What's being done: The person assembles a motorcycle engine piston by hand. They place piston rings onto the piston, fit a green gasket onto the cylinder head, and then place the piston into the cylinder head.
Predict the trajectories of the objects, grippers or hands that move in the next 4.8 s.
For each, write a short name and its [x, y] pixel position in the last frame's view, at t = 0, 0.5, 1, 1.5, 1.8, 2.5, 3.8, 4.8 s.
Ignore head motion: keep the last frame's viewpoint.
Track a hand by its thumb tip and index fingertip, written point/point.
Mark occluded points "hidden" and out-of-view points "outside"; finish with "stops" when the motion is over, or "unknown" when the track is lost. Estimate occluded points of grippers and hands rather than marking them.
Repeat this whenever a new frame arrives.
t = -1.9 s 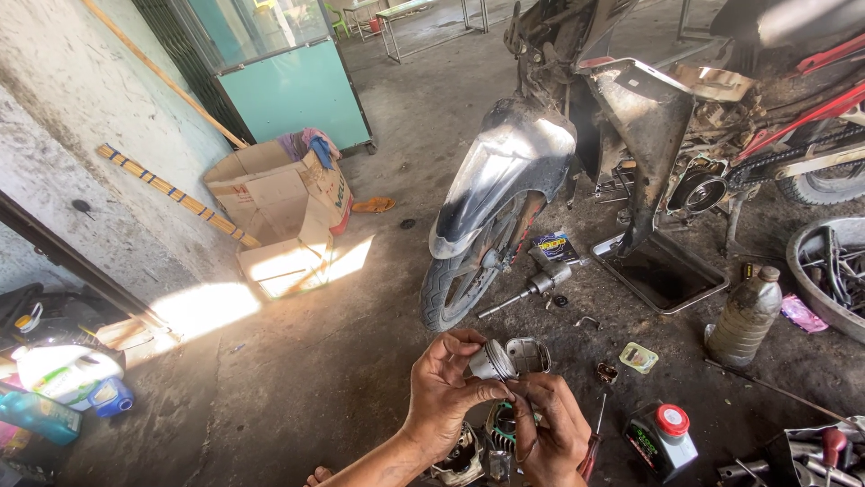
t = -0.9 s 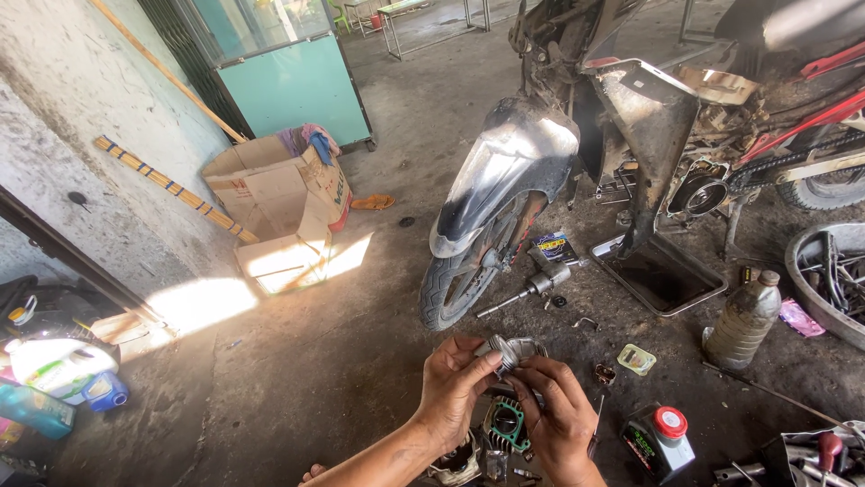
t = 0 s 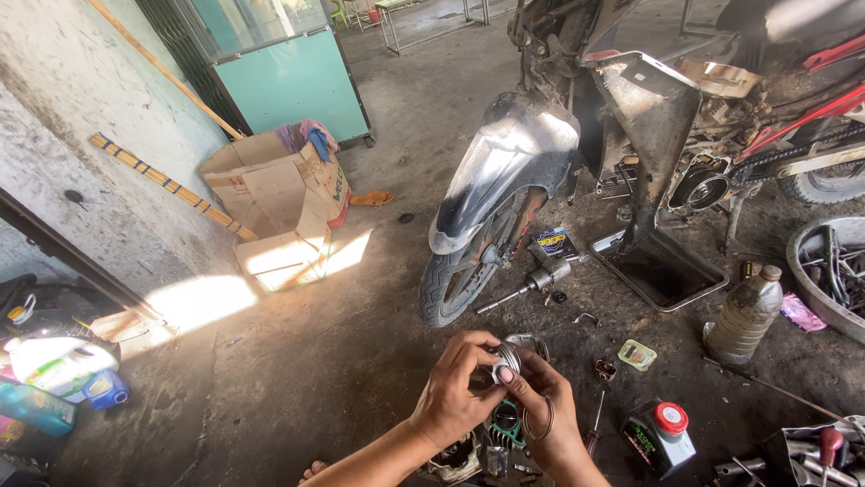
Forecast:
silver piston: [504, 363] [503, 361] [503, 360] [510, 361] [506, 367] [505, 368] [484, 381] [467, 380]
left hand: [511, 378]/[493, 361] [508, 391]/[498, 343] [508, 389]/[490, 348] [496, 366]/[487, 362] [482, 373]/[480, 368] [488, 366]/[479, 365] [517, 391]/[510, 390] [486, 364]/[483, 366]
right hand: [506, 374]/[502, 355] [507, 373]/[505, 343] [512, 374]/[503, 342] [510, 372]/[514, 345] [504, 381]/[512, 353] [513, 376]/[510, 362] [527, 367]/[530, 366] [537, 363]/[528, 362]

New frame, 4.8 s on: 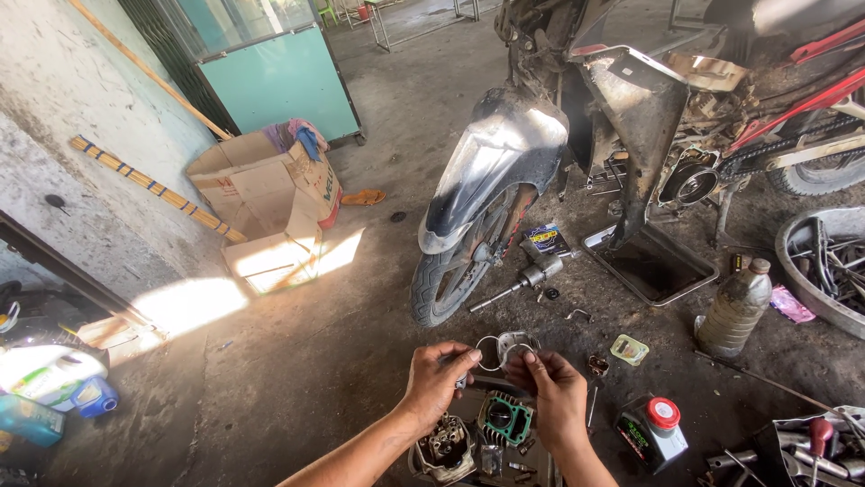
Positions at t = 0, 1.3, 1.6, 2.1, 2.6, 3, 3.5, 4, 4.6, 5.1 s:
silver piston: [461, 377] [478, 376] [486, 363] [490, 357] stops
thin piston ring: [520, 360] [518, 352] [515, 356] [514, 355] [505, 356] [493, 352] stops
left hand: [479, 361]/[476, 363] [474, 374]/[488, 352] [493, 392]/[486, 340] [488, 382]/[492, 338] [497, 382]/[489, 329] [503, 386]/[490, 327] stops
right hand: [530, 359]/[521, 358] [534, 354]/[537, 349] [529, 361]/[538, 350] [527, 366]/[535, 360] [524, 370]/[528, 361] [514, 377]/[514, 366] [515, 378]/[513, 368] [514, 377]/[512, 364] stops

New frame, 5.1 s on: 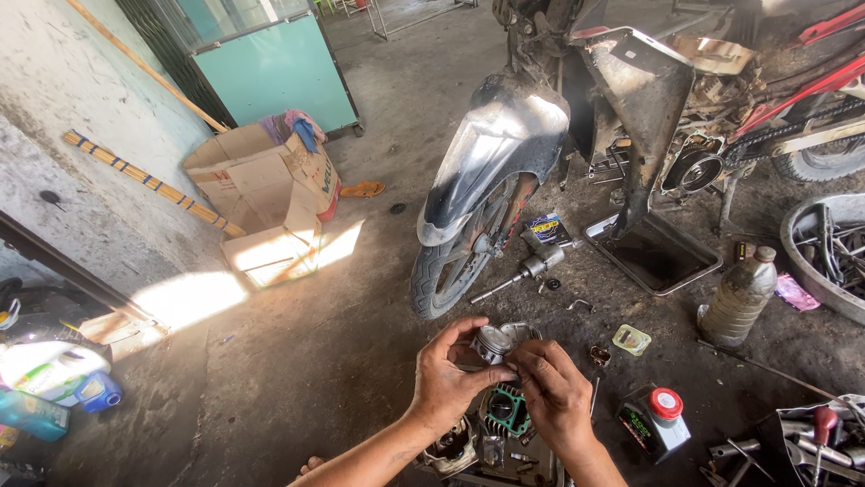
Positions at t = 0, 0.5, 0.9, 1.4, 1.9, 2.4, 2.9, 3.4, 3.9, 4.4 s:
silver piston: [492, 345] [496, 344] [498, 352] [498, 351] [499, 353] [497, 352] [491, 346] [476, 374] [460, 362] [461, 363]
thin piston ring: hidden hidden hidden hidden [540, 417] [537, 412] [538, 408] [523, 383] [508, 360] [515, 359]
left hand: [510, 378]/[488, 321] [500, 368]/[495, 323] [488, 349]/[506, 331] [490, 351]/[506, 326] [508, 375]/[499, 333] [505, 373]/[490, 355] [506, 375]/[483, 326] [510, 386]/[503, 383] [498, 366]/[487, 368] [503, 369]/[492, 374]
right hand: [514, 368]/[508, 358] [514, 369]/[515, 362] [516, 369]/[521, 360] [516, 366]/[519, 356] [508, 372]/[503, 347] [505, 368]/[494, 355] [510, 361]/[497, 348] [520, 365]/[527, 344] [528, 356]/[519, 353] [536, 355]/[525, 349]

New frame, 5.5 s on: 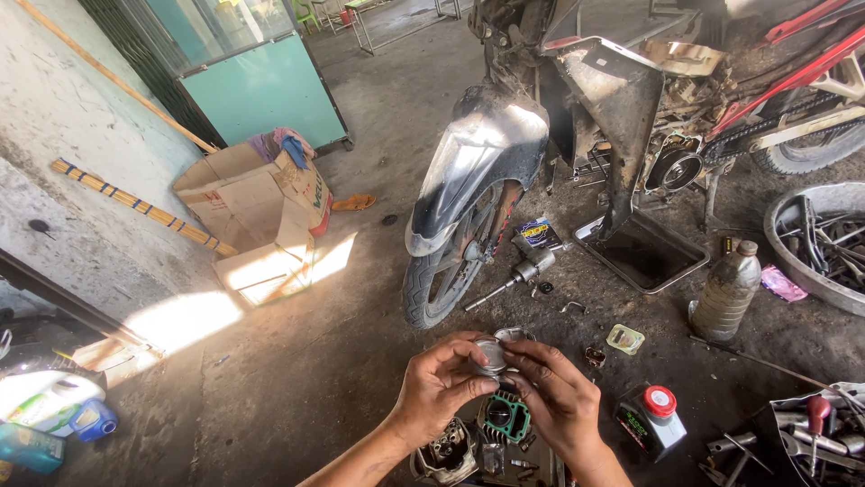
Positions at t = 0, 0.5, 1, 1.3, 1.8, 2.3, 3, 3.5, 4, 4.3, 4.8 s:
silver piston: [488, 358] [487, 356] [486, 352] [488, 354] [490, 355] [493, 359] [491, 356] [487, 349] [487, 354] [513, 393] [518, 422]
left hand: [492, 391]/[485, 367] [494, 386]/[483, 366] [490, 382]/[481, 363] [486, 381]/[483, 364] [495, 382]/[486, 368] [494, 385]/[482, 375] [492, 381]/[480, 369] [485, 379]/[471, 325] [487, 380]/[484, 332] [483, 388]/[473, 346] [461, 417]/[470, 401]
right hand: [508, 378]/[507, 360] [503, 375]/[506, 352] [500, 377]/[508, 348] [501, 379]/[510, 348] [499, 384]/[512, 349] [500, 384]/[514, 343] [498, 382]/[511, 344] [490, 386]/[502, 335] [486, 387]/[504, 328] [510, 409]/[508, 381] outside/[536, 447]

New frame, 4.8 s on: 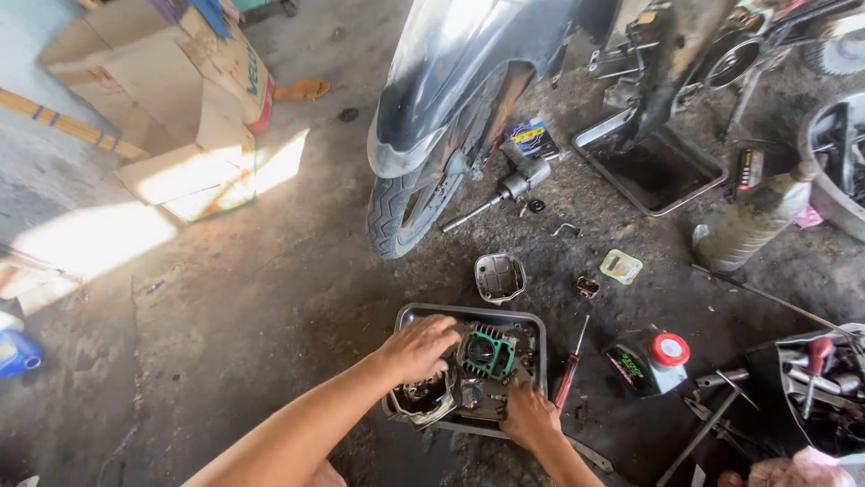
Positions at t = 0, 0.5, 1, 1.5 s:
silver piston: [510, 376] [512, 399] stops
left hand: [442, 362]/[452, 343] [473, 353]/[473, 353] [471, 333]/[472, 332] [474, 346]/[472, 344]
right hand: [509, 422]/[518, 378] [506, 365]/[521, 364] [491, 348]/[486, 338] [494, 350]/[489, 343]

